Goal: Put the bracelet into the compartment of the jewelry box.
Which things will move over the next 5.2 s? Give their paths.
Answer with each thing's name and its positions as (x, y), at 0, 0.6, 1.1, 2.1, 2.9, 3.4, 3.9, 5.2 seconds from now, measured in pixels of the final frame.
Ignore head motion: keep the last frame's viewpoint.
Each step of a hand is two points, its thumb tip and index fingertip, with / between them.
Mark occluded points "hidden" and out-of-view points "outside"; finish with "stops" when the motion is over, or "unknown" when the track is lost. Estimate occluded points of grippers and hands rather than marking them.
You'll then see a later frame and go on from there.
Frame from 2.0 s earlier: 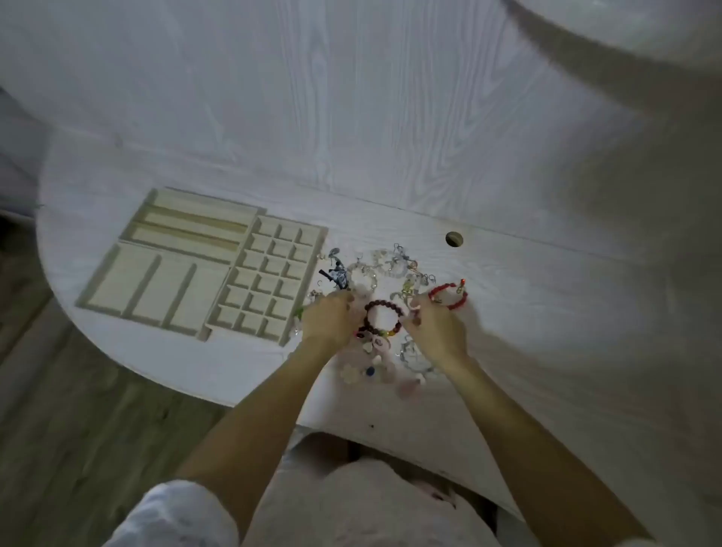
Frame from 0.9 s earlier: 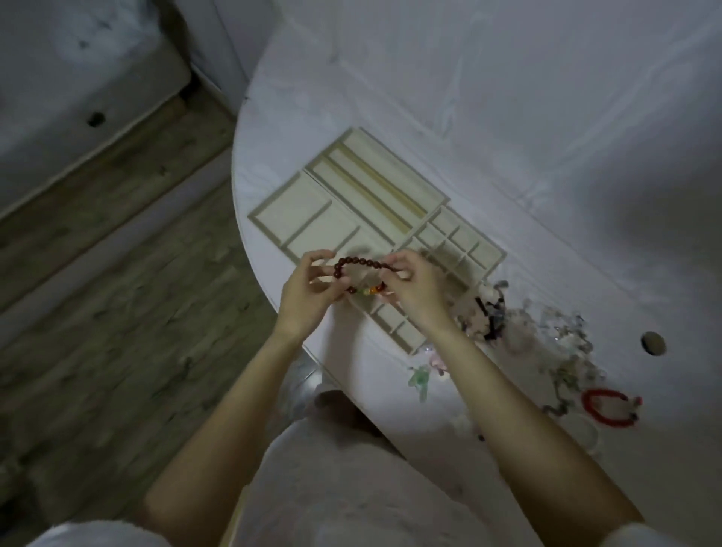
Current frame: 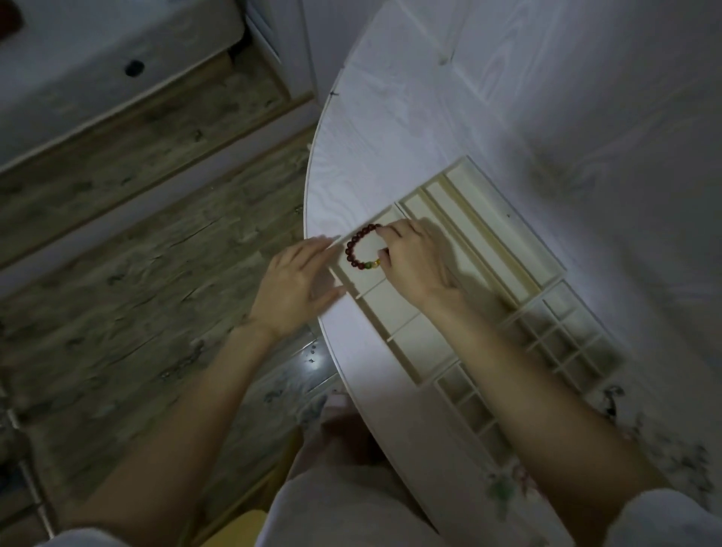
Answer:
dark red bead bracelet: (368, 247) (359, 262) (354, 260) (359, 265) stops
bright red bead bracelet: outside outside outside outside (439, 316) (397, 231) (391, 237) (390, 236)
left hand: (344, 287)/(334, 241) (343, 303)/(351, 280) (362, 299)/(364, 286) outside (424, 305)/(428, 292) (356, 234)/(370, 220) (361, 244)/(371, 238) (367, 249)/(375, 240)
right hand: (387, 249)/(384, 232) (369, 249)/(368, 238) (410, 257)/(403, 240) outside (463, 325)/(465, 311) (425, 251)/(418, 237) (393, 263)/(390, 255) (408, 232)/(409, 231)

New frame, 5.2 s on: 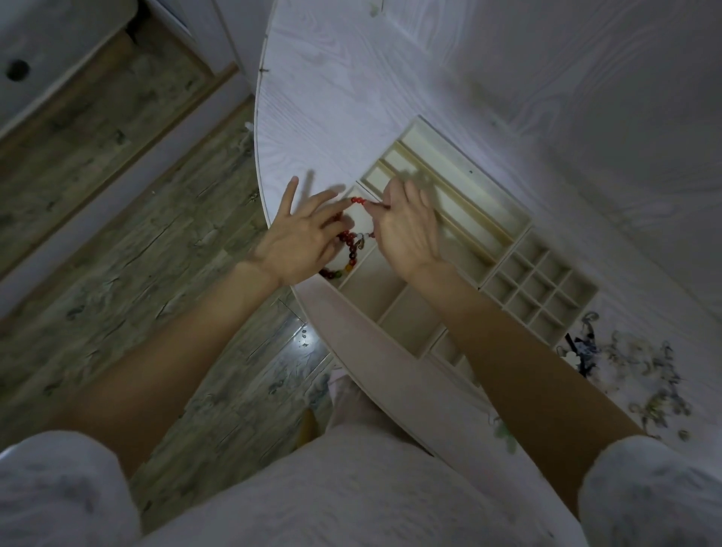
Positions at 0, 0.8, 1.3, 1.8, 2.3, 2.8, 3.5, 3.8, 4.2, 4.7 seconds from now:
white pearl bracelet: (665, 467) (665, 467) (665, 467) (665, 467) (658, 464) (688, 483) (386, 269) (385, 261) (380, 285) (370, 288)
left hand: (339, 238)/(345, 225) (340, 244)/(345, 231) (341, 242)/(347, 228) (559, 398)/(562, 383) (677, 452)/(665, 428) (692, 469)/(695, 469) (356, 292)/(364, 282) (372, 303)/(367, 281) (366, 316)/(367, 308) (352, 302)/(350, 296)
right hand: (377, 210)/(377, 209) (381, 249)/(368, 243) (375, 233)/(382, 224) (607, 436)/(598, 424) (680, 457)/(687, 461) outside (425, 262)/(417, 257) (401, 284)/(392, 275) (397, 273)/(392, 251) (384, 285)/(379, 263)

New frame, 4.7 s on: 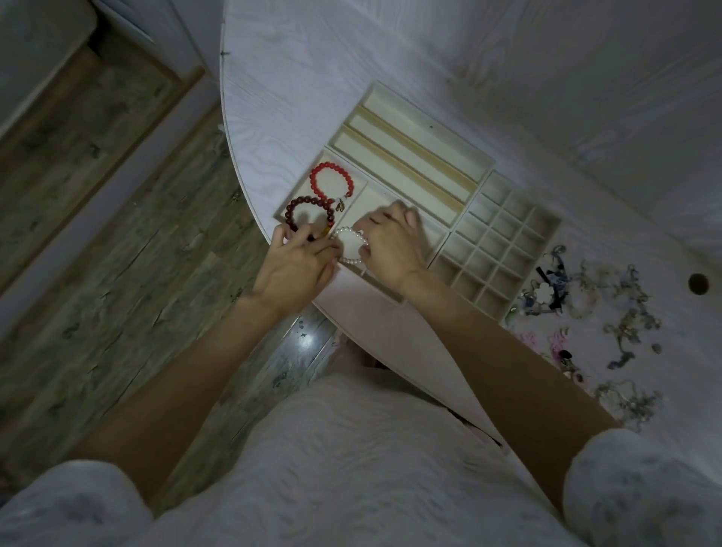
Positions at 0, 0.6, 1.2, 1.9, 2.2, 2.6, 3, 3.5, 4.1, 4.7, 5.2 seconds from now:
pale pink crystal bracelet: (580, 297) (579, 297) (579, 298) (570, 296) (514, 291) (416, 252) (408, 249) (400, 256) (396, 266) stops
left hand: (332, 256)/(331, 255) (421, 258)/(427, 250) (583, 303)/(573, 288) (568, 283)/(569, 283) (498, 290)/(509, 277) (397, 264)/(400, 259) (389, 272)/(389, 255) (398, 281)/(387, 271) (381, 276)/(381, 266) (380, 279)/(379, 272) (382, 280)/(379, 274)
right hand: (361, 240)/(355, 221) (537, 293)/(527, 278) (629, 392)/(628, 378) (587, 313)/(577, 314) (532, 293)/(518, 291) (438, 243)/(431, 233) (431, 224)/(419, 213) (414, 251)/(403, 241) (404, 252)/(404, 238) (403, 255)/(385, 240) (428, 254)/(407, 239)

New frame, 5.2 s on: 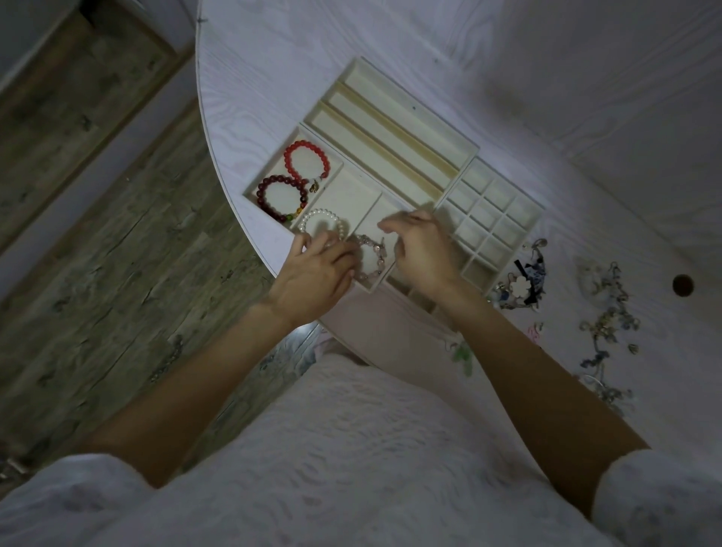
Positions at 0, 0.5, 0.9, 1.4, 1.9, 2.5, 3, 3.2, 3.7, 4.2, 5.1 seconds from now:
translucent white bead bracelet: (596, 279) (596, 279) (596, 279) (596, 274) (602, 292) (454, 267) (348, 190) (346, 190) (349, 192) stops
left hand: (351, 266)/(351, 259) (355, 277)/(355, 272) (440, 273)/(436, 272) (581, 293)/(595, 281) (605, 306)/(589, 302) (443, 259)/(454, 252) (337, 201)/(342, 163) (313, 195)/(320, 184) (328, 207)/(337, 185) (324, 220)/(335, 204) (335, 207)/(343, 193)
right hand: (402, 241)/(382, 225) (395, 251)/(394, 250) (514, 283)/(497, 279) (614, 312)/(612, 300) (633, 316)/(621, 316) (475, 276)/(485, 272) (368, 186)/(369, 182) (365, 199)/(357, 188) (356, 223)/(357, 214) (368, 202)/(363, 190) (376, 205)/(365, 183)

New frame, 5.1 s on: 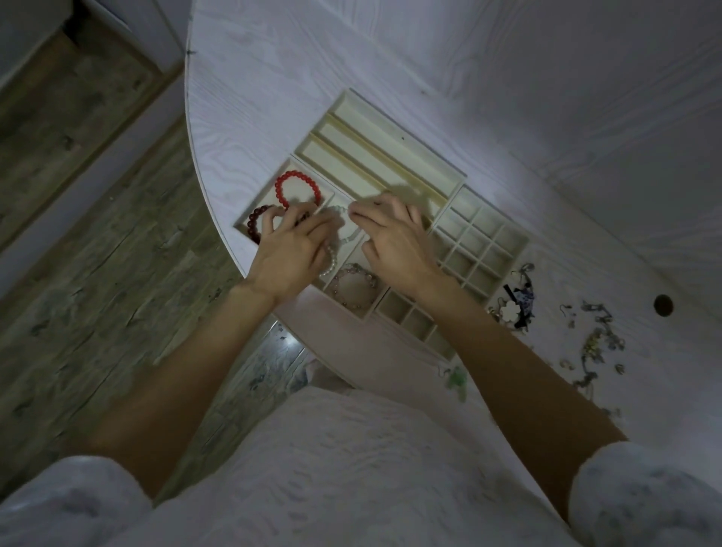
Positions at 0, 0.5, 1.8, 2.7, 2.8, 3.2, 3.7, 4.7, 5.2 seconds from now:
thin silver bracelet: hidden hidden (636, 423) (388, 253) stops
left hand: (327, 239)/(334, 223) (535, 382)/(543, 373) (637, 415)/(630, 412) (366, 265)/(377, 243) (363, 261)/(377, 236) (349, 265)/(357, 252) (371, 270)/(371, 265) (367, 275)/(369, 266) (378, 261)/(373, 252)
right hand: (368, 236)/(356, 213) (561, 411)/(558, 395) (631, 414)/(616, 404) (403, 232)/(402, 230) (402, 236)/(402, 231) (430, 241)/(421, 233) (416, 262)/(401, 250) (414, 260)/(402, 253) (408, 273)/(391, 267)

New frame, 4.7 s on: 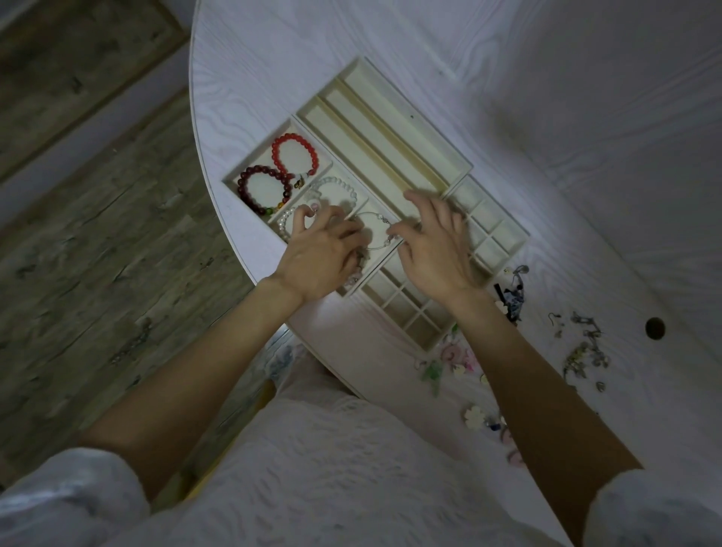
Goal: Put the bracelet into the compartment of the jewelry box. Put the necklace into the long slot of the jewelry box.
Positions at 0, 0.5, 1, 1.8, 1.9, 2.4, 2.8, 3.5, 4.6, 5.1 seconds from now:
thin silver chain necklace: hidden hidden (585, 434) (585, 434) (585, 434) (585, 434) (604, 446) outside (624, 435) (485, 237)
left hand: (354, 251)/(358, 243) (366, 238)/(364, 230) (362, 245)/(369, 231) (534, 391)/(523, 357) (530, 396)/(529, 362) (532, 399)/(527, 375) (567, 408)/(552, 395) (643, 439)/(633, 439) (523, 359)/(528, 359) (389, 193)/(398, 182)
right hand: (404, 244)/(394, 235) (396, 255)/(380, 248) (401, 257)/(384, 246) (561, 420)/(568, 395) (560, 418)/(563, 396) (580, 412)/(580, 402) (583, 410)/(583, 409) outside (618, 421)/(628, 420) (517, 273)/(519, 266)

